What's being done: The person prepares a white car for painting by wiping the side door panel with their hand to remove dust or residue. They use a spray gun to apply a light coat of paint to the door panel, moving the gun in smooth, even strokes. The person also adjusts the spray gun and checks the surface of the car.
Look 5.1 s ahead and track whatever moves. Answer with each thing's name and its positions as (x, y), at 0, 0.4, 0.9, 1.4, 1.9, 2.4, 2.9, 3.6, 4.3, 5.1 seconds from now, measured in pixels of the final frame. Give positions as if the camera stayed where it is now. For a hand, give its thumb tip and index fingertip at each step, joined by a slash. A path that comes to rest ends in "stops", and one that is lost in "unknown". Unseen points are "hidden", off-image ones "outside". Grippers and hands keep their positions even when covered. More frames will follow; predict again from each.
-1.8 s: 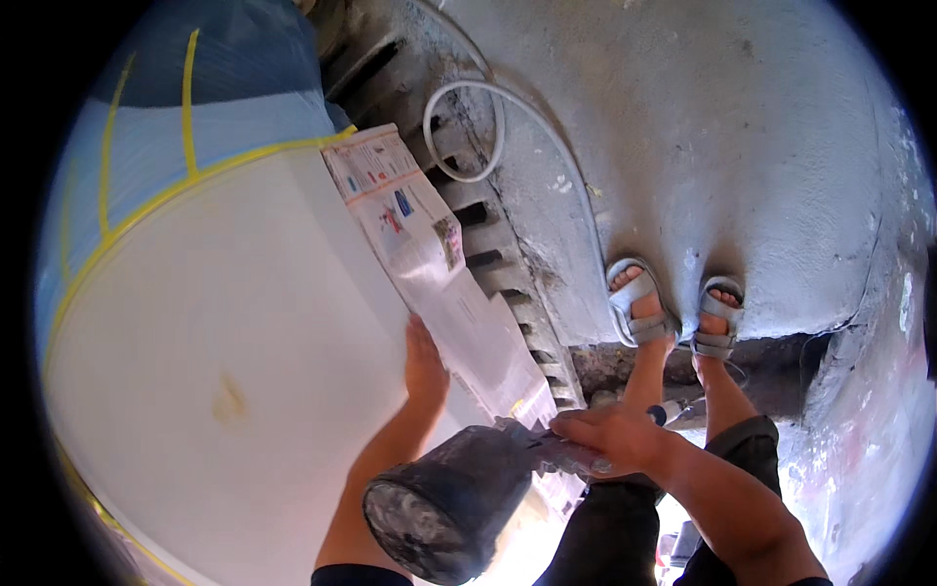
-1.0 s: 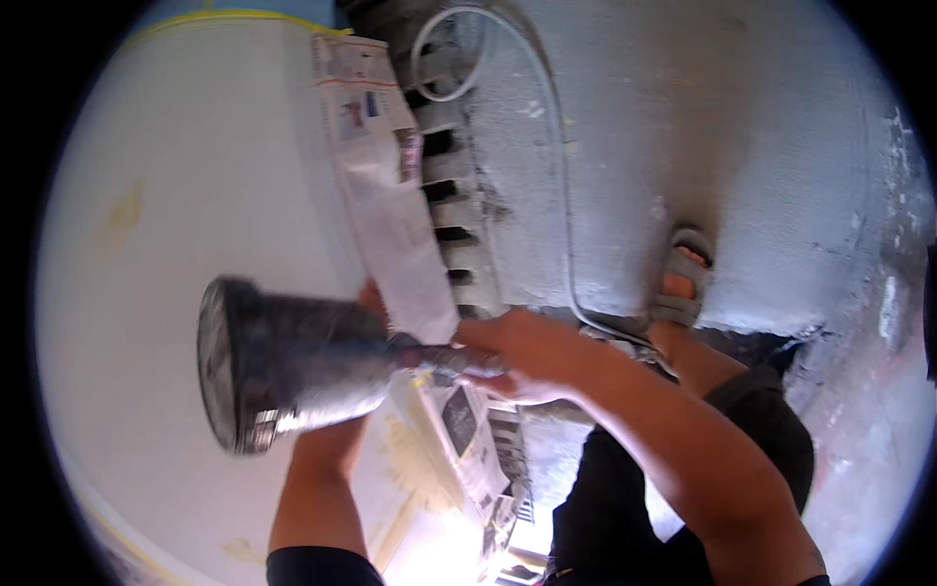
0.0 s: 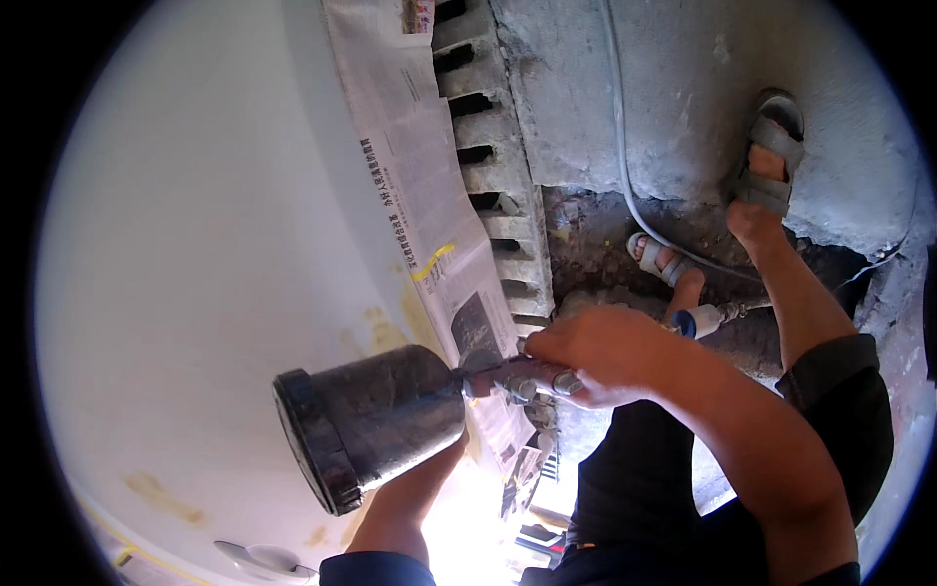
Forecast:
paint spray gun with cup: (422, 404) (407, 407) (393, 488) (383, 501) (327, 533) (290, 570) (200, 496) (90, 379) hidden hidden
gray air hose: (625, 179) (627, 193) (633, 203) (664, 197) (697, 183) (696, 77) outside hidden hidden hidden
right hand: (565, 383)/(549, 359) (552, 382)/(539, 359) (548, 432)/(517, 408) (549, 464)/(518, 438) (456, 521)/(433, 501) (398, 548)/(359, 520) (326, 480)/(321, 447) (266, 379)/(207, 255) unknown

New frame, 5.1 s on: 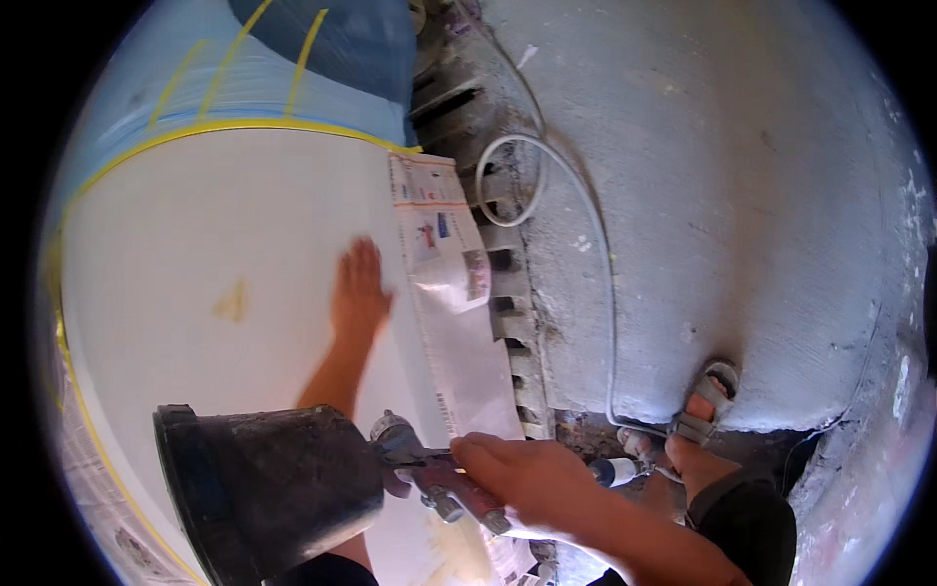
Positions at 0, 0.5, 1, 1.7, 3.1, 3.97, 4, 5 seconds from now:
paint spray gun with cup: (334, 478) (378, 523) (449, 576) (349, 563) (304, 515) (323, 481) (313, 482) (280, 495)
gray air hose: (609, 278) (596, 344) (489, 512) outside hidden hidden hidden hidden
left hand: (405, 276)/(386, 234) (408, 336)/(391, 295) (530, 584)/(526, 576) (376, 580)/outside outside outside outside (232, 522)/(221, 544)
right hand: (478, 477)/(469, 442) (476, 521)/(475, 503) (495, 581)/(477, 566) outside (415, 558)/(415, 529) (438, 535)/(435, 516) (429, 536)/(428, 515) (403, 542)/(407, 517)

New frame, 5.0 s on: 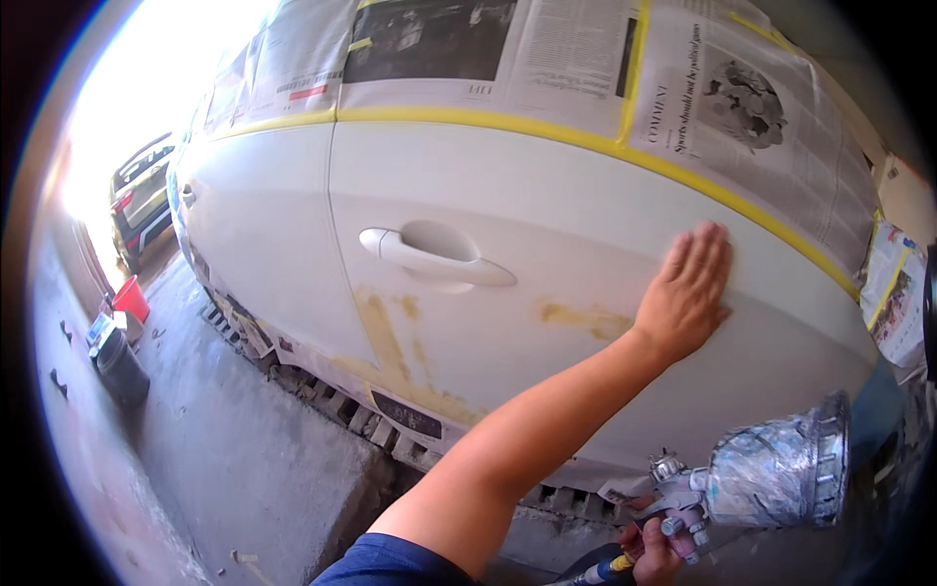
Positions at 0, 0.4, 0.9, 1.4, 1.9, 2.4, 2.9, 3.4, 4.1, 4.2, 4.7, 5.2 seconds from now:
paint spray gun with cup: (744, 481) (742, 478) (752, 481) (740, 500) (732, 523) (727, 517) (743, 509) (750, 513) (729, 533) (730, 536) (723, 529) (756, 528)
gray air hose: hidden hidden outside (576, 545) (537, 540) (500, 533) (466, 525) hidden hidden hidden (559, 554) (540, 549)
left hand: (717, 288)/(700, 218) (366, 185)/(343, 161) (477, 318)/(434, 311) (476, 403)/(467, 407) (444, 392)/(457, 374) (425, 373)/(428, 378) (586, 341)/(534, 324) (580, 297)/(512, 283) (692, 237)/(659, 177) (784, 314)/(785, 254) (568, 148)/(520, 104) (827, 303)/(822, 242)
right hand: (648, 524)/(641, 512) (645, 527)/(638, 513) (654, 532)/(647, 518) (657, 549)/(650, 539) (649, 564)/(646, 550) (648, 562)/(644, 548) (650, 555)/(644, 543) (670, 552)/(662, 536) (645, 562)/(649, 544) (638, 563)/(653, 540) (632, 565)/(639, 551) (678, 548)/(675, 541)

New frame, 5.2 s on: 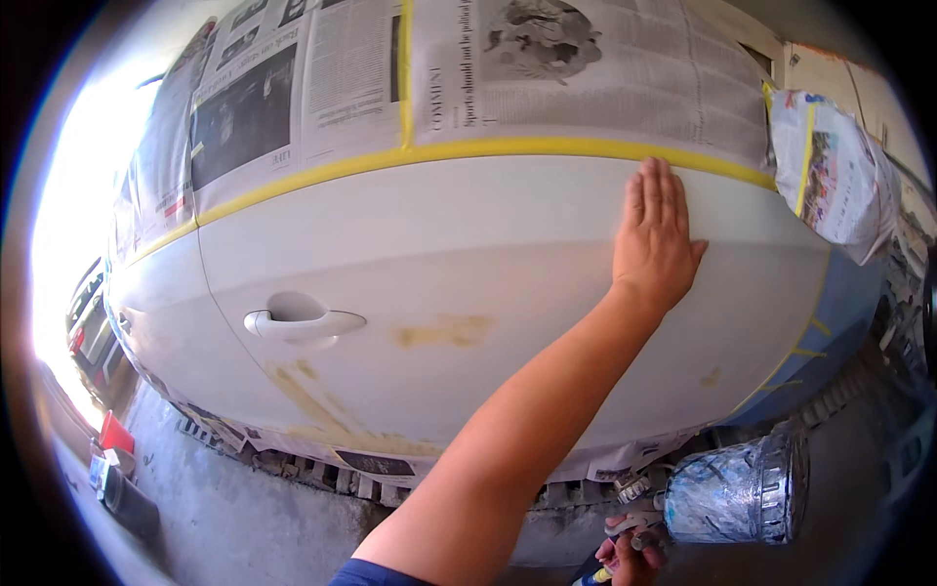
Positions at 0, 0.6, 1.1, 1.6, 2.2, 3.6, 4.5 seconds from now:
paint spray gun with cup: (703, 501) (567, 518) (491, 521) (206, 431) (174, 467) (155, 455) (225, 505)
gray air hose: (470, 566) (410, 566) outside (160, 493) (138, 534) hidden outside
left hand: (699, 239)/(665, 172) (182, 281)/(175, 273) (127, 333)/(169, 310) (162, 350)/(173, 349) (195, 314)/(180, 290) (183, 338)/(178, 302) (327, 401)/(361, 400)
right hand: (611, 541)/(608, 534) (491, 554)/(487, 550) (417, 574)/(420, 580) (160, 483)/(190, 492) (144, 501)/(164, 502) (140, 458)/(150, 456) (264, 567)/(277, 565)

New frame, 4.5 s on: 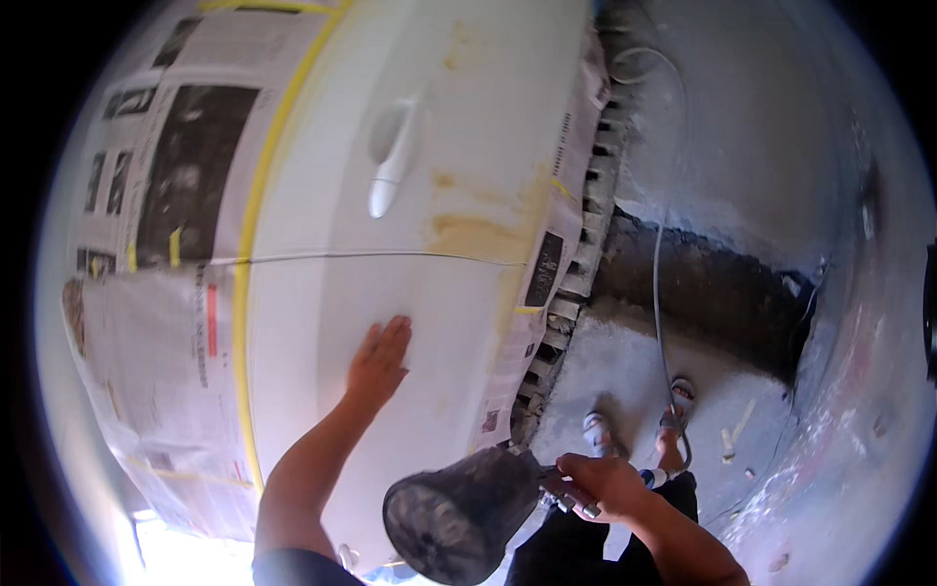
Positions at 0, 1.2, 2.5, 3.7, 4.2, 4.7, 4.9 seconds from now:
paint spray gun with cup: (483, 507) (502, 451) (504, 526) outside outside outside outside
gray air hose: (657, 271) (668, 348) (649, 403) (590, 554) (538, 567) (483, 561) (514, 565)
left hand: (403, 367)/(405, 325) (467, 408)/(489, 376) (467, 438)/(478, 416) outside (344, 574)/(346, 578) (395, 554)/(409, 534) (440, 529)/(473, 517)
right hand: (566, 487)/(562, 467) (558, 465)/(563, 445) (560, 521)/(553, 502) outside outside outside outside

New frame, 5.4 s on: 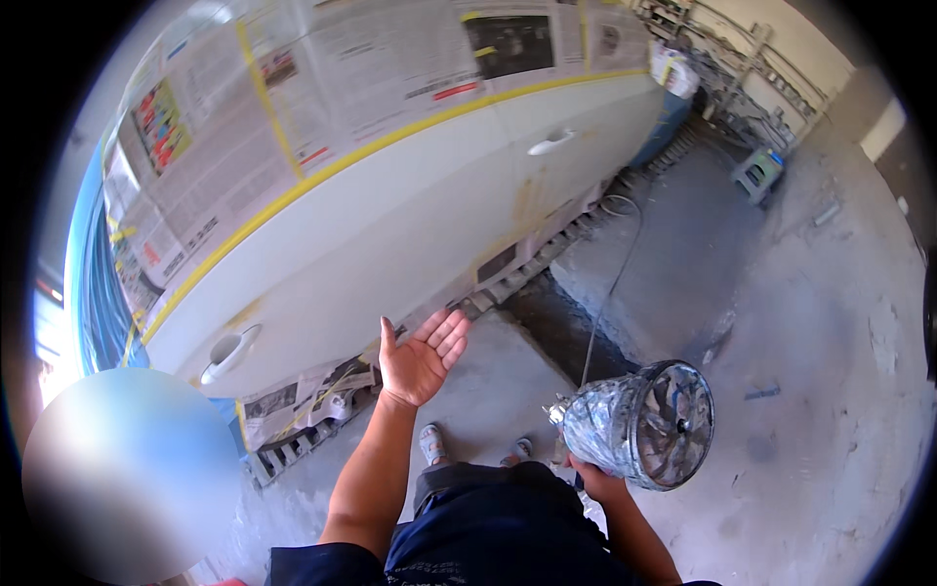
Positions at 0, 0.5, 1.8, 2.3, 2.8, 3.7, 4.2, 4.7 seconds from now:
paint spray gun with cup: (622, 425) (633, 476) (691, 331) (762, 322) hidden (886, 286) (741, 383) (484, 486)
gray air hose: (597, 322) (668, 319) (719, 210) (677, 343) (592, 329) (445, 484) (425, 524) (382, 554)
left hand: (388, 314)/(447, 311) (543, 317)/(554, 320) (645, 402)/(650, 379) (610, 405)/(613, 380) (554, 414)/(563, 397) (369, 556)/(369, 559) (392, 577)/(390, 576) (321, 536)/(327, 533)
right hand: (572, 456)/(567, 446) (617, 491)/(617, 484) (638, 398)/(645, 379) (689, 363)/(685, 344) unknown

